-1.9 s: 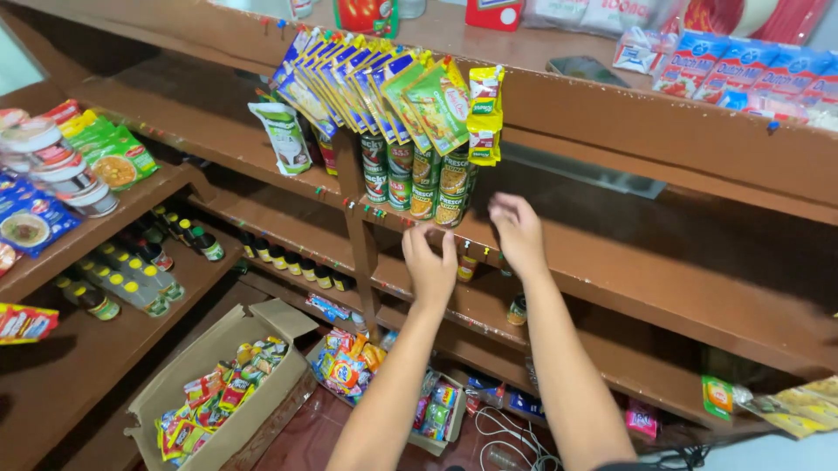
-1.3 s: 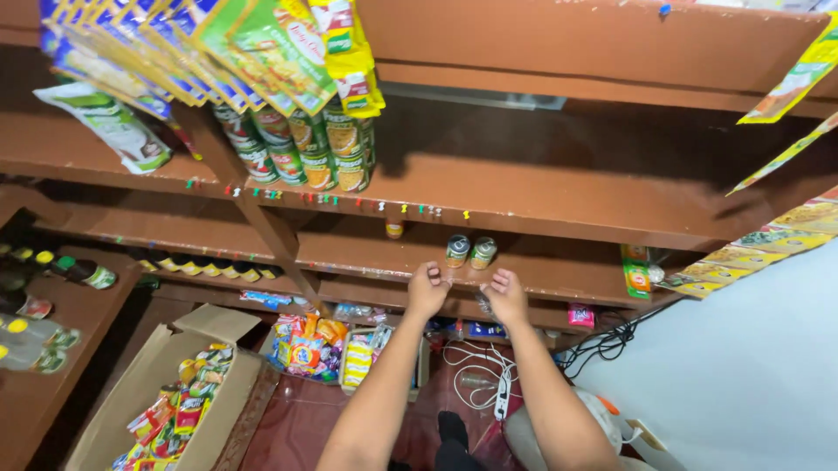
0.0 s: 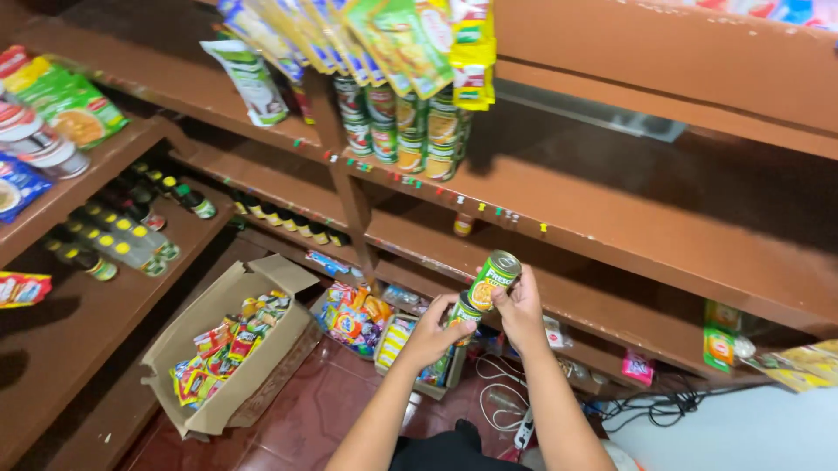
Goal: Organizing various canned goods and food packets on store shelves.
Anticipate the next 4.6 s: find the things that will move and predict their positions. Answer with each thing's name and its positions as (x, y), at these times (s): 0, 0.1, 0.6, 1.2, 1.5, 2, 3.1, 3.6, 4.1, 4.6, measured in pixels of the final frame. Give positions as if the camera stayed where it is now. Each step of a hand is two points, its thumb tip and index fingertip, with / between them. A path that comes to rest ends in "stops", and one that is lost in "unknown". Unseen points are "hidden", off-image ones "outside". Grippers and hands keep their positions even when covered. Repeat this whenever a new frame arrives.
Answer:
green Fresca tuna can: (463, 318) (456, 316) (446, 293) (490, 176) (483, 174) (472, 155) (477, 141) (476, 153) stops
green Fresca tuna can: (494, 280) (480, 278) (461, 246) (512, 127) (502, 122) (487, 114) stops
left hand: (473, 325)/(467, 301) (466, 326)/(461, 301) (449, 303)/(446, 274) (475, 201)/(458, 171) (480, 199)/(468, 166) (478, 197)/(465, 161) (479, 195)/(467, 154) (477, 203)/(467, 166) (494, 319)/(499, 303) (527, 329)/(529, 318)
right hand: (497, 288)/(499, 263) (481, 287)/(484, 266) (450, 285)/(458, 245) (495, 168)/(509, 136) (486, 159)/(498, 131) (476, 140)/(487, 116) (477, 150)/(485, 133) (502, 152)/(515, 134) (503, 315)/(504, 305) (529, 329)/(527, 319)

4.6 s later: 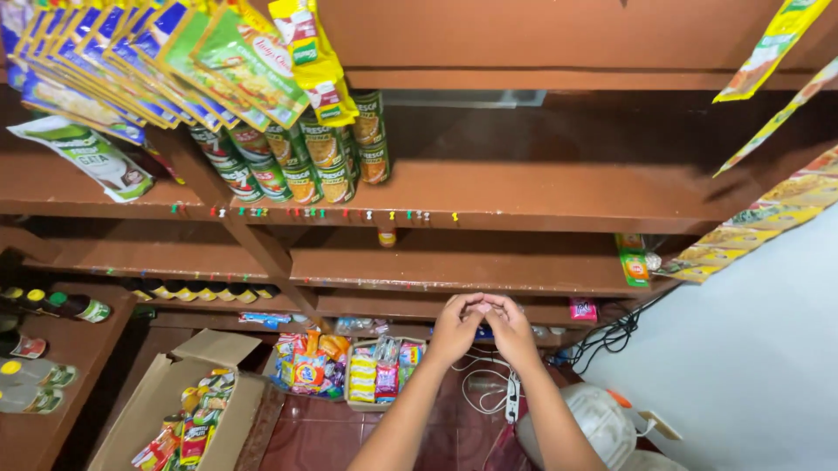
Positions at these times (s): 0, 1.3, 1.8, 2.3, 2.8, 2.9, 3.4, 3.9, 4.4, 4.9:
green Fresca tuna can: hidden (507, 196) (507, 196) (507, 196) (504, 198) (502, 203) (485, 243) (485, 243) (483, 240) (490, 251)
green Fresca tuna can: hidden (502, 204) (502, 204) (500, 197) (497, 214) (495, 220) (479, 266) (478, 275) (475, 278) (481, 282)
green Fresca tuna can: hidden (490, 192) (490, 192) (490, 192) (486, 190) (484, 194) (466, 233) stops
green Fresca tuna can: hidden (486, 200) (486, 200) (485, 188) (481, 203) (479, 207) (464, 246) (463, 255) stops
left hand: (482, 307)/(481, 296) (486, 243)/(480, 236) (495, 216)/(484, 205) (493, 181)/(472, 165) (485, 196)/(477, 183) (482, 203)/(475, 189) (465, 245)/(460, 232) (464, 260)/(462, 246) (464, 273)/(454, 265) (483, 289)/(470, 277)
right hand: (485, 306)/(480, 298) (493, 245)/(495, 243) (498, 209)/(507, 208) (498, 202)/(513, 186) (492, 212)/(500, 193) (490, 219)/(498, 198) (474, 262)/(481, 244) (475, 270)/(477, 251) (494, 251)/(498, 229) (486, 267)/(487, 258)

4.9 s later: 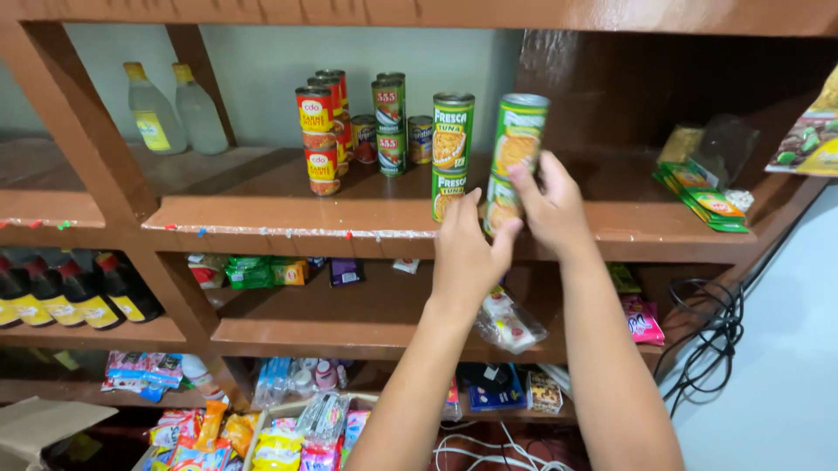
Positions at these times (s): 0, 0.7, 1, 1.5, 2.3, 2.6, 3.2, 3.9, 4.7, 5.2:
green Fresca tuna can: (520, 136) (472, 220) (506, 228) (482, 51) hidden outside outside outside outside outside
green Fresca tuna can: (504, 207) (449, 303) (413, 316) (368, 58) hidden outside outside outside outside outside
left hand: (511, 223)/(478, 194) (449, 326)/(445, 282) (423, 342)/(408, 303) (349, 44)/(359, 36) unknown
right hand: (513, 168)/(512, 161) (465, 251)/(474, 214) (499, 262)/(513, 210) (500, 5)/(489, 11) unknown

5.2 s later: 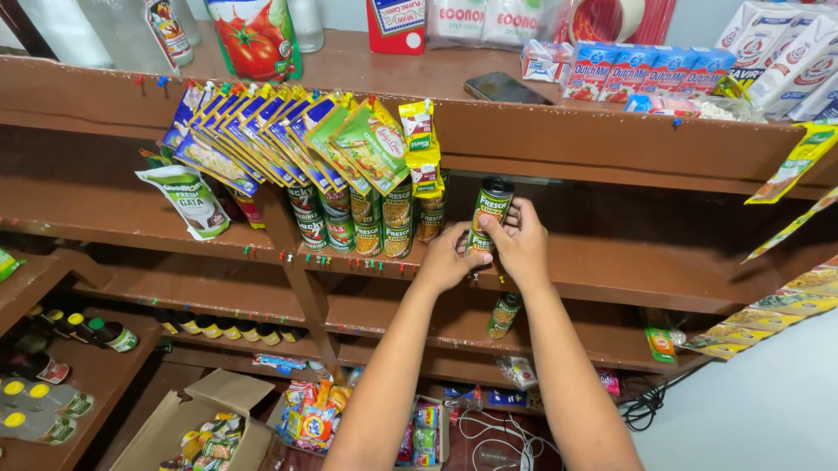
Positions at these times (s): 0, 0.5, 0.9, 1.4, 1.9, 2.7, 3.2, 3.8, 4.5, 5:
green Fresca tuna can: (492, 207) (471, 212) (439, 212) (430, 209) (428, 213) (429, 208) (436, 201) stops
green Fresca tuna can: (481, 243) (461, 250) (435, 246) (427, 240) (425, 242) (427, 238) stops
green Fresca tuna can: (507, 306) (507, 306) (507, 306) (507, 306) (507, 306) (507, 306) (507, 306) (507, 306) (522, 305) (531, 311)
green Fresca tuna can: (499, 326) (499, 326) (499, 326) (499, 326) (499, 326) (499, 326) (499, 326) (499, 326) (511, 328) (521, 332)
left hand: (490, 259)/(482, 227) (458, 268)/(445, 242) (423, 268)/(415, 248) (416, 264)/(407, 247) (420, 261)/(405, 247) (416, 264)/(406, 251) (441, 333)/(438, 322) (478, 360)/(480, 347) (520, 325)/(496, 302) (539, 325)/(522, 307)
right hand: (485, 216)/(499, 201) (469, 255)/(471, 229) (438, 252)/(442, 227) (428, 249)/(436, 224) (423, 253)/(428, 212) (422, 253)/(427, 210) (500, 310)/(500, 306) (523, 377)/(521, 374) (522, 333)/(536, 308) (525, 329)/(524, 311)

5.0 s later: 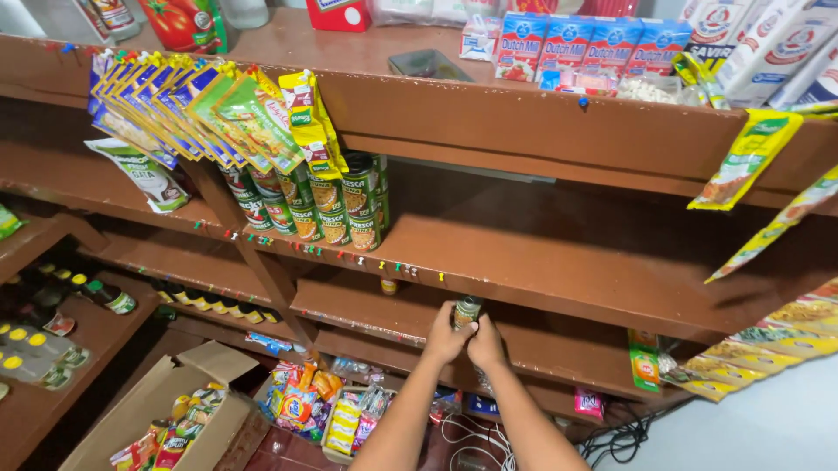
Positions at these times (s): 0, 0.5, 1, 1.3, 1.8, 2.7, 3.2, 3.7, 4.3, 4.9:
green Fresca tuna can: (466, 311) (440, 339) (360, 364) (301, 379) (218, 432) (200, 435) (293, 388) (286, 380) (375, 365) (403, 308)
green Fresca tuna can: (465, 332) (446, 385) (378, 425) (317, 443) outside outside (243, 434) (288, 448) (378, 424) (393, 370)
left hand: (476, 326)/(463, 306) (450, 362)/(435, 342) (381, 383)/(367, 351) (330, 396)/(315, 368) (191, 419)/(249, 405) (201, 421)/(228, 406) (258, 416)/(280, 394) (300, 425)/(331, 399) (360, 390)/(406, 385) (389, 342)/(417, 321)
right hand: (469, 329)/(472, 311) (438, 380)/(442, 351) (399, 378)/(375, 377) (356, 383)/(323, 384) (277, 420)/(235, 427) (243, 443)/(232, 419) (308, 369)/(308, 333) (296, 364)/(297, 322) (384, 354)/(378, 309) (401, 353)/(407, 302)

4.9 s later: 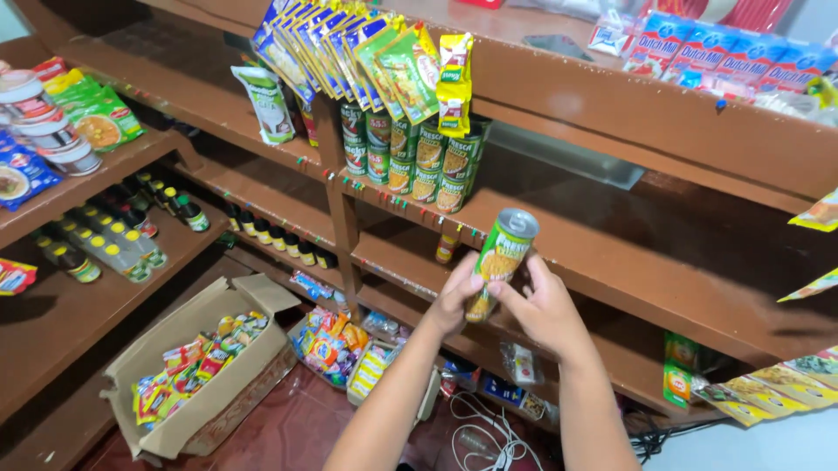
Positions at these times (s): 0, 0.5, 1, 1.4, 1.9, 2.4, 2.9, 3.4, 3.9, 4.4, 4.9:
green Fresca tuna can: (507, 245) (499, 164) (479, 155) stops
green Fresca tuna can: (482, 298) (479, 204) (466, 197) (471, 198) stops
left hand: (478, 278)/(499, 270) (456, 222)/(453, 200) (441, 216)/(445, 199) (440, 226)/(449, 203) (443, 228)/(450, 205) (450, 229)/(450, 206) (451, 252)/(447, 223) (487, 328)/(485, 313) (488, 347)/(489, 322) (432, 375)/(451, 359) (420, 390)/(432, 381)
right hand: (491, 286)/(502, 247) (489, 192)/(501, 187) (473, 187)/(481, 175) (469, 208)/(475, 191) (468, 204)/(474, 190) (467, 205)/(474, 191) (514, 214)/(527, 201) (502, 330)/(503, 322) (493, 348)/(484, 326) (474, 347)/(467, 320) (472, 371)/(464, 348)

